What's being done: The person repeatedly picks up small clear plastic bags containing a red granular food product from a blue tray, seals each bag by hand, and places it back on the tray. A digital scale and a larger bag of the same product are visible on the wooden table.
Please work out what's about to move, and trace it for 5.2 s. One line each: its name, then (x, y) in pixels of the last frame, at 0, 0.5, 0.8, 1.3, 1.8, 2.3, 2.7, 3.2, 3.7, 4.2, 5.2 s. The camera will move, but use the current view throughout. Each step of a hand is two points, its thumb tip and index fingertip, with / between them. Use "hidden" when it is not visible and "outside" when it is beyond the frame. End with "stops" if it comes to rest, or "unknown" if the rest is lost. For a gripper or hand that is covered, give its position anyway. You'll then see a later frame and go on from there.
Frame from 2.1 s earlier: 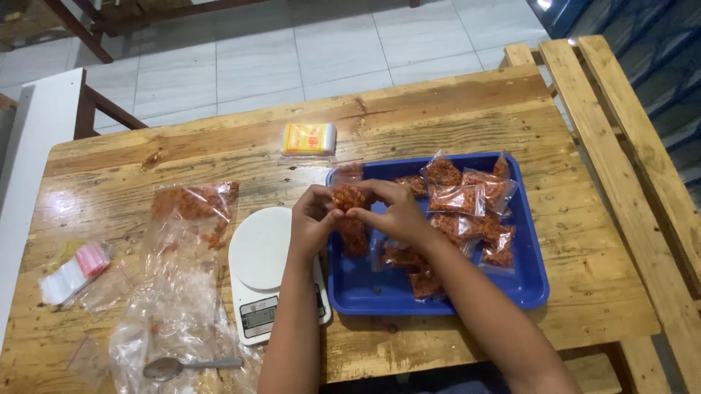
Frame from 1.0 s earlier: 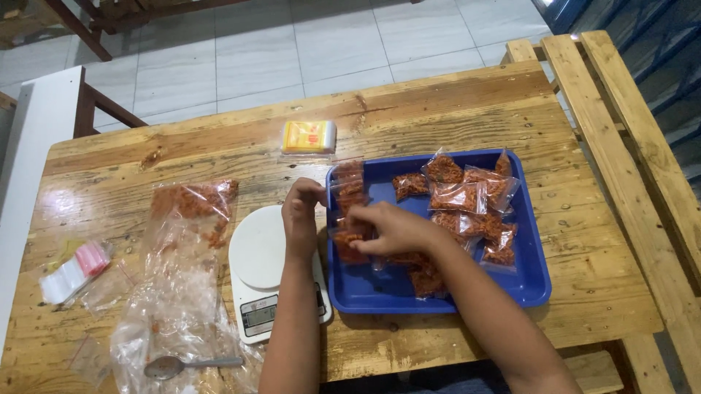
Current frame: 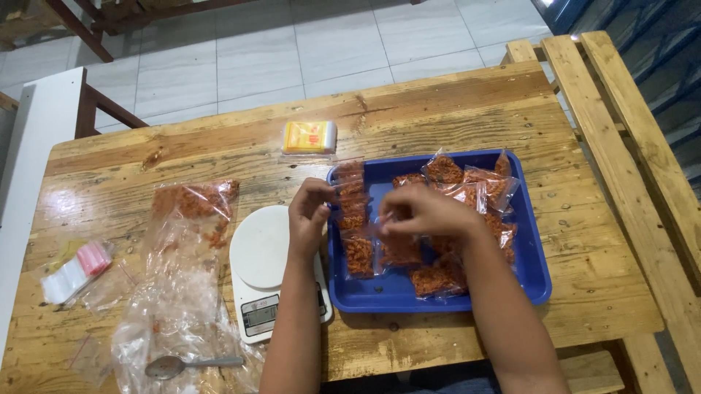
small clear bag of red snack: (400, 246) (341, 195) (340, 198) (340, 203) (340, 203) (345, 202) (343, 202) (341, 201) (353, 229) (357, 267) (357, 267)
small clear bag of red snack: hidden (400, 255) (400, 255) (400, 255) (400, 255) (400, 255) (400, 255) (400, 255) (400, 255) (400, 255) (356, 191)
left hand: (327, 206)/(333, 190) (335, 195)/(336, 180) (330, 195)/(325, 182) (352, 211)/(317, 166) (346, 210)/(329, 196) (345, 206)/(323, 197) (356, 215)/(339, 193) (346, 209)/(328, 190) (288, 196)/(311, 175) (295, 191)/(316, 179) (352, 210)/(336, 174)
right hand: (391, 234)/(383, 227) (353, 221)/(349, 186) (345, 214)/(343, 187) (353, 216)/(349, 200) (352, 223)/(344, 193) (349, 221)/(340, 193) (354, 225)/(345, 195) (356, 214)/(355, 194) (365, 221)/(351, 201) (353, 238)/(349, 225) (361, 199)/(369, 178)

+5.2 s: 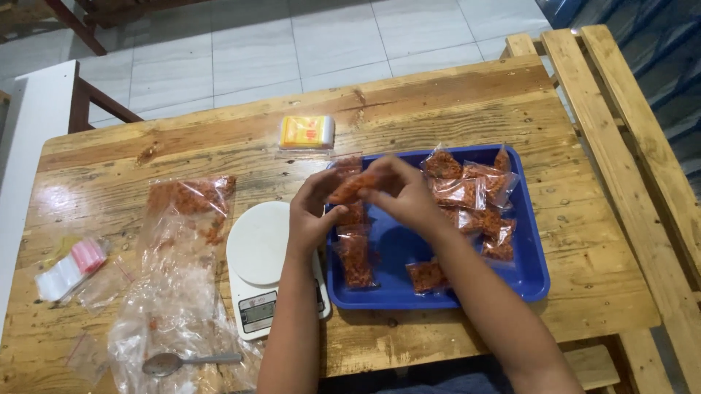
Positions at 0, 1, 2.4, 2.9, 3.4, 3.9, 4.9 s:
small clear bag of red snack: (354, 187) (332, 194) (350, 190) (353, 215) (352, 274) stops
small clear bag of red snack: (441, 163) (441, 163) (441, 163) (441, 163) (441, 163) (442, 162) (382, 161)
left hand: (351, 206)/(334, 170) (338, 198)/(317, 172) (344, 199)/(336, 187) (290, 191)/(311, 189) (318, 187)/(324, 209) (309, 183)/(333, 196) (347, 200)/(333, 173)
right hand: (360, 196)/(367, 174) (346, 214)/(339, 188) (350, 208)/(346, 186) (360, 225)/(352, 203) (371, 189)/(370, 176) (431, 163)/(433, 157) (391, 169)/(394, 144)

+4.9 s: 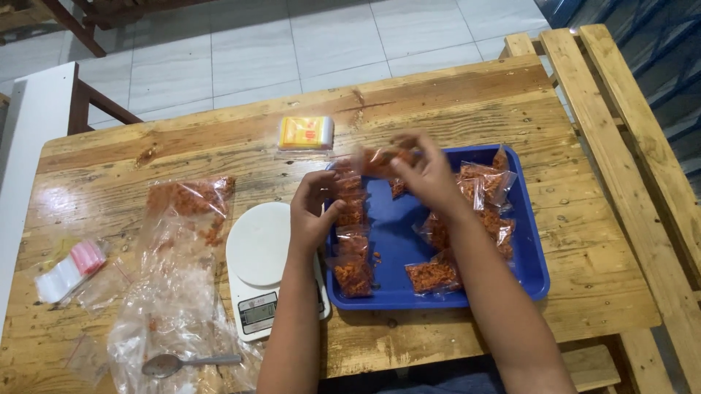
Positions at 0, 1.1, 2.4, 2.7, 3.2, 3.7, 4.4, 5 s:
small clear bag of red snack: (381, 162) (342, 193) (373, 165) stops
small clear bag of red snack: (399, 187) (399, 187) (402, 183) (402, 183) (371, 180) (332, 191) (335, 193) (334, 186)
left hand: (347, 201)/(333, 174) (340, 196)/(335, 188) (304, 186)/(331, 187) (309, 187)/(333, 187) (353, 205)/(332, 165) (336, 197)/(317, 173) (340, 200)/(314, 170) (344, 200)/(323, 168)
right hand: (391, 169)/(394, 145) (345, 204)/(339, 187) (403, 182)/(407, 164) (410, 195)/(409, 176) (385, 192)/(375, 167) (353, 205)/(347, 195) (347, 206)/(342, 189) (351, 197)/(344, 189)

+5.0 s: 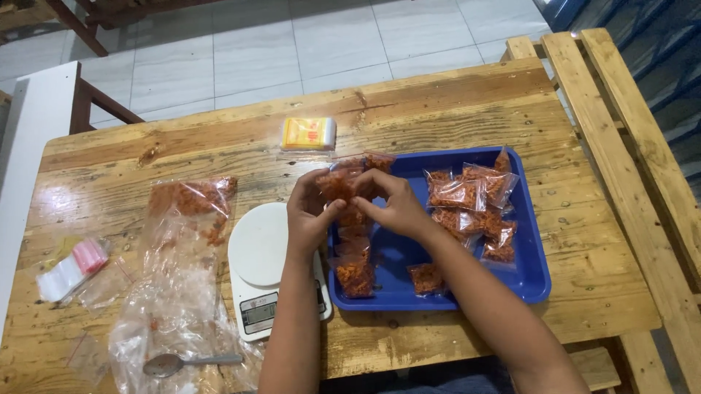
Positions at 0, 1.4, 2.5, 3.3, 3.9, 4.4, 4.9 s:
small clear bag of red snack: (338, 186) (379, 178) hidden hidden (383, 195) (385, 170) (378, 176)
small clear bag of red snack: (456, 194) (456, 194) (358, 199) (331, 194) (319, 192) (320, 193) (338, 186)
left hand: (348, 199)/(327, 168) (309, 185)/(328, 182) (372, 219)/(355, 180) (350, 200)/(334, 187) (323, 183)/(329, 175) (322, 184)/(332, 171) (341, 193)/(334, 168)
right hand: (354, 197)/(348, 189) (377, 180)/(379, 156) (355, 183)/(355, 172) (347, 209)/(344, 192) (386, 183)/(397, 168) (388, 184)/(398, 169) (386, 169)/(402, 161)

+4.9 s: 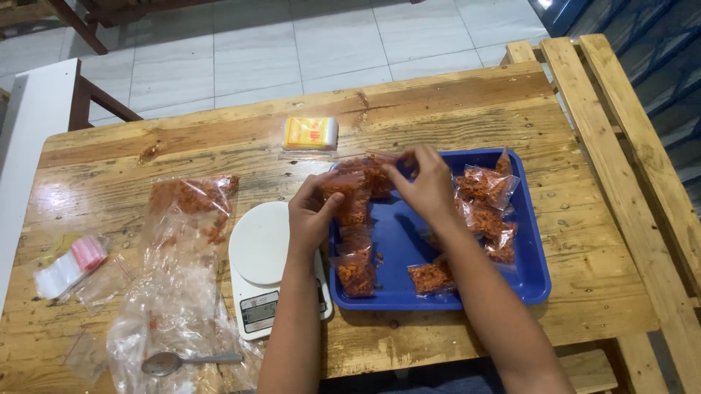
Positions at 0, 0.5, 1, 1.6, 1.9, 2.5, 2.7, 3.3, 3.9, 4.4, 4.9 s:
small clear bag of red snack: (341, 185) (362, 186) (391, 179) (386, 192) (386, 192) (386, 192) (386, 192) hidden hidden hidden hidden
small clear bag of red snack: (441, 183) (441, 183) (439, 183) (438, 184) (437, 184) (435, 147) (399, 161) (346, 192) (341, 187) (353, 198) (353, 204)
left hand: (343, 193)/(336, 168) (333, 198)/(343, 185) (320, 183)/(330, 185) (328, 186)/(329, 201) (289, 183)/(328, 202) (331, 195)/(327, 183) (343, 203)/(332, 179) (339, 195)/(331, 177) (342, 191)/(338, 170) (364, 214)/(351, 176) (364, 212)/(350, 183)
right hand: (387, 170)/(403, 161) (371, 198)/(367, 181) (400, 187)/(401, 176) (393, 182)/(397, 170) (425, 184)/(440, 171) (444, 137)/(444, 138) (411, 147)/(409, 148) (350, 206)/(346, 193) (351, 202)/(350, 184) (361, 202)/(357, 183) (364, 186)/(365, 191)

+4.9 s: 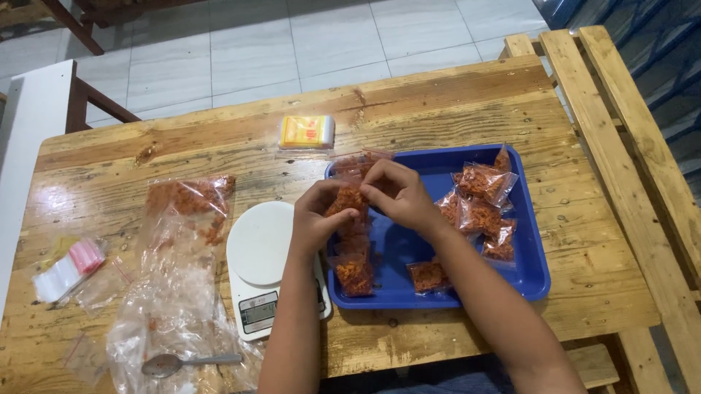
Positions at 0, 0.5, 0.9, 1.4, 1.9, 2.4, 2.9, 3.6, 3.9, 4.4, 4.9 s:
small clear bag of red snack: (348, 204) (384, 196) (383, 201) (379, 205) (379, 205) (379, 205) hidden hidden hidden hidden hidden
small clear bag of red snack: (487, 183) (487, 183) (487, 183) (484, 175) (482, 170) (360, 186) (347, 197) (356, 204) (383, 213) (379, 217) (379, 217)
small clear bag of red snack: (502, 159) (502, 159) (502, 159) (502, 159) (502, 159) (502, 159) (502, 159) (502, 159) (502, 159) (484, 153) (467, 148)
left hand: (361, 211)/(347, 182) (306, 189)/(332, 185) (307, 189)/(334, 186) (308, 189)/(334, 189) (313, 188)/(335, 187) (360, 208)/(344, 177) (345, 203)/(330, 186) (334, 199)/(334, 180) (323, 188)/(329, 184) (318, 186)/(330, 185) (333, 193)/(333, 183)
right hand: (361, 185)/(362, 190) (389, 185)/(394, 183) (388, 189)/(391, 183) (439, 160)/(450, 145) (473, 164)/(474, 144) (367, 179)/(371, 168) (350, 216)/(345, 188) (371, 196)/(370, 191) (388, 201)/(387, 194) (459, 152)/(476, 132) (465, 152)/(465, 129)

